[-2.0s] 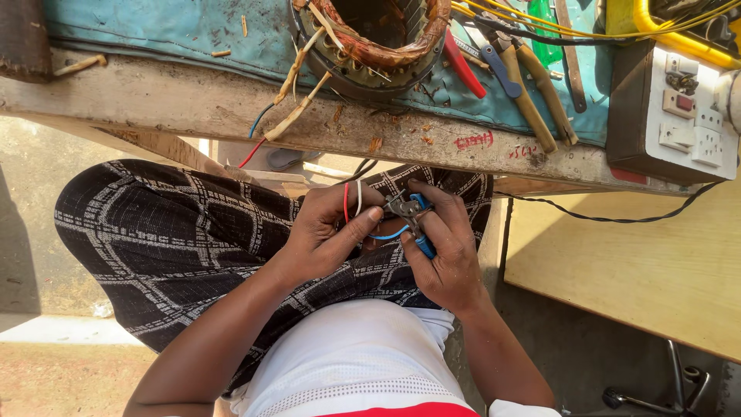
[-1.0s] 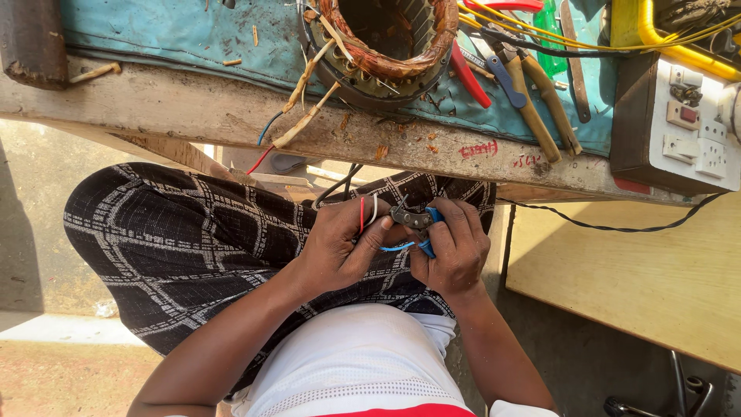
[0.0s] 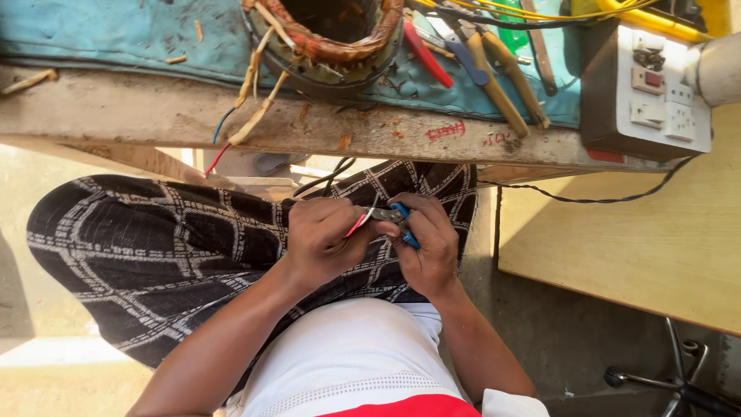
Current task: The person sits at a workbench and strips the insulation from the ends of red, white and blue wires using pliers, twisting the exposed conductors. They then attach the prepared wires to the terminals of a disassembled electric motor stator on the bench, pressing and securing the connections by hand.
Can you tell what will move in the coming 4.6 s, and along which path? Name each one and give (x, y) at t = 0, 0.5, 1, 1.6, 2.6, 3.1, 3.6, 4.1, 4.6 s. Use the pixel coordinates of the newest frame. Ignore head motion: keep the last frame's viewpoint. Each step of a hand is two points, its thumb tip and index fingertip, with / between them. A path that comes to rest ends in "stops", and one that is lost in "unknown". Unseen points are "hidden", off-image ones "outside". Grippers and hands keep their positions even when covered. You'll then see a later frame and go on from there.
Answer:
blue-handled wire stripper pliers: (397, 219) (392, 220) (390, 217) (393, 223) outside (490, 5) stops
black cable with red, white and blue wires: (357, 226) (355, 227) (354, 221) (357, 219) (312, 207) (342, 158) (376, 142) (387, 133) (404, 140)
left hand: (384, 226)/(370, 225) (379, 220)/(365, 220) (383, 218)/(365, 220) (377, 212)/(364, 217) (338, 231)/(346, 184) (336, 169)/(344, 142) (323, 92)/(325, 74) (289, 56)/(283, 38) (205, 28)/(192, 21)
right hand: (385, 226)/(398, 217) (377, 224)/(390, 217) (375, 221)/(388, 220) (375, 223)/(376, 218) outside/(519, 4) (335, 214)/(329, 173) (382, 157)/(364, 143) (395, 146)/(380, 124) (412, 153)/(396, 129)

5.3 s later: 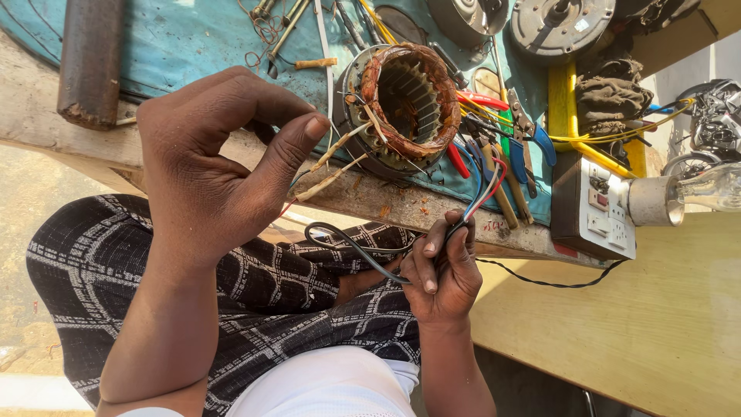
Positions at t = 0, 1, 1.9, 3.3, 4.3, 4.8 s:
black cable with red, white and blue wires: (461, 224) (449, 272) (405, 265) (440, 271) (456, 263) (455, 260)
left hand: (321, 119)/(310, 118) (375, 340)/(384, 289) (371, 299)/(364, 295) (436, 290)/(434, 271) (447, 260)/(447, 269) (446, 255)/(443, 274)
right hand: (469, 233)/(452, 216) (449, 282)/(439, 265) (276, 372)/(272, 301) (449, 273)/(462, 264) (482, 260)/(502, 228) (502, 247)/(527, 215)

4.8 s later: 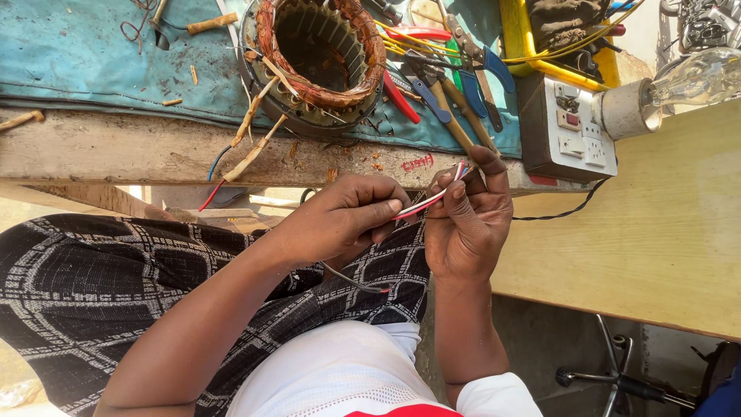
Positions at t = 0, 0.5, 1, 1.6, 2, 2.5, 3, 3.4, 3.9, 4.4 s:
black cable with red, white and blue wires: (411, 211) (415, 208) (418, 199) (390, 205) (396, 213) (384, 205) (372, 234) (402, 217) (381, 229) (381, 227)
left hand: (400, 207)/(402, 227) (411, 229)/(405, 221) (407, 210)/(412, 217) (402, 207)/(397, 197) (415, 230)/(409, 215) (412, 204)/(385, 213) (402, 199)/(374, 220) (403, 218)/(408, 206) (405, 220)/(405, 218) (407, 220)/(401, 218)
right hand: (454, 188)/(477, 149) (436, 191)/(477, 171) (435, 199)/(474, 170) (430, 217)/(484, 196) (428, 214)/(470, 196) (424, 175)/(423, 172) (430, 162)/(428, 163) (445, 180)/(441, 178) (440, 214)/(464, 194) (446, 223)/(439, 202)

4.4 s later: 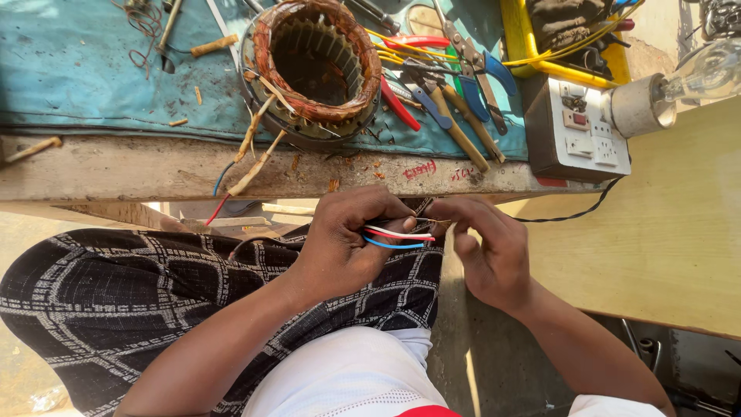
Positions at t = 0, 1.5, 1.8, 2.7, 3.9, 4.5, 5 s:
black cable with red, white and blue wires: (384, 234) (375, 227) (373, 226) (397, 263) (371, 245) (355, 218) (335, 186)
short tan insulating sleeve: (409, 103) (409, 103) (409, 103) hidden (409, 223) (399, 213) (373, 188)
left hand: (410, 226)/(404, 225) (397, 224)/(393, 223) (390, 230)/(393, 224) (419, 260)/(410, 257) (412, 233)/(404, 221) (397, 214)/(391, 205) (361, 178)/(373, 178)
right hand: (450, 228)/(442, 207) (435, 225)/(446, 216) (436, 222)/(445, 210) (422, 105)/(425, 98) (410, 230)/(412, 214) (422, 226)/(415, 205) (387, 245)/(390, 217)

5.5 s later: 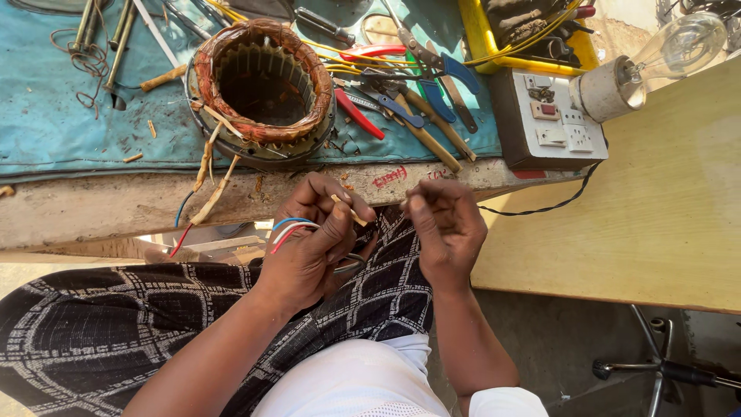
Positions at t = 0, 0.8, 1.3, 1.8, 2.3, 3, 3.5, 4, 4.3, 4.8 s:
black cable with red, white and blue wires: (301, 228) (307, 244) (314, 248) (303, 240) (272, 219) (279, 223) (312, 249) (330, 257) (314, 244) (316, 249)
short tan insulating sleeve: (350, 211) (351, 231) (357, 227) (352, 219) (320, 195) (325, 197) (344, 213) (364, 218) (365, 224) (360, 229)
screwdriver with black handle and orange band: (390, 12) (390, 12) (390, 12) (407, 141) (423, 265) (416, 256) (395, 278) (390, 280) (394, 274) (387, 283)
left hand: (344, 207)/(342, 199) (348, 232)/(353, 229) (360, 236)/(361, 232) (346, 217)/(354, 219) (304, 187)/(334, 201) (315, 193)/(329, 199) (360, 229)/(353, 224) (381, 239)/(370, 238) (362, 221)/(378, 214) (367, 227)/(382, 232)
right hand: (416, 202)/(424, 186) (461, 90)/(463, 78) (391, 23)/(394, 9) (394, 15)/outside (494, 307)/(510, 294) (471, 303)/(489, 292) (404, 296)/(410, 277) (397, 305)/(391, 283) (401, 297)/(389, 277) (396, 305)/(384, 288)

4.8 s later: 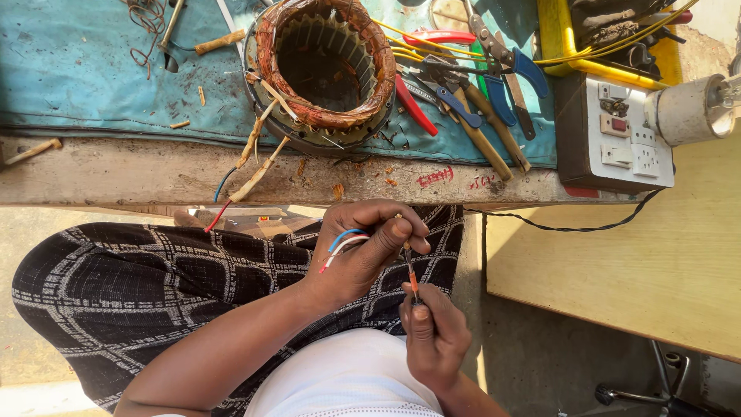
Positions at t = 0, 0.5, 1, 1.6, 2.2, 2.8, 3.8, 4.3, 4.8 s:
black cable with red, white and blue wires: (351, 239) (362, 266) (379, 257) (373, 256) (366, 250) (355, 242) (359, 242) (362, 251) (345, 228)
short tan insulating sleeve: (402, 227) (414, 247) (428, 224) (416, 221) (422, 239) (409, 219) (421, 240) (413, 224) (421, 218)
screwdriver with black handle and orange band: (413, 281) (423, 293) (433, 269) (425, 266) (420, 286) (416, 272) (414, 288) (418, 276) (425, 271)
left hand: (408, 225)/(421, 231) (426, 256)/(430, 266) (433, 244)/(448, 248) (422, 235)/(436, 237) (426, 254)/(439, 259) (415, 234)/(428, 236) (425, 253)/(429, 264) (420, 238)/(421, 245) (418, 233)/(417, 231)
right hand: (421, 305)/(411, 286) (432, 314)/(413, 293) (437, 293)/(426, 276) (424, 282)/(429, 264) (437, 298)/(408, 309) (422, 290)/(406, 288) (429, 302)/(402, 310) (426, 298)/(408, 292) (432, 292)/(411, 291)

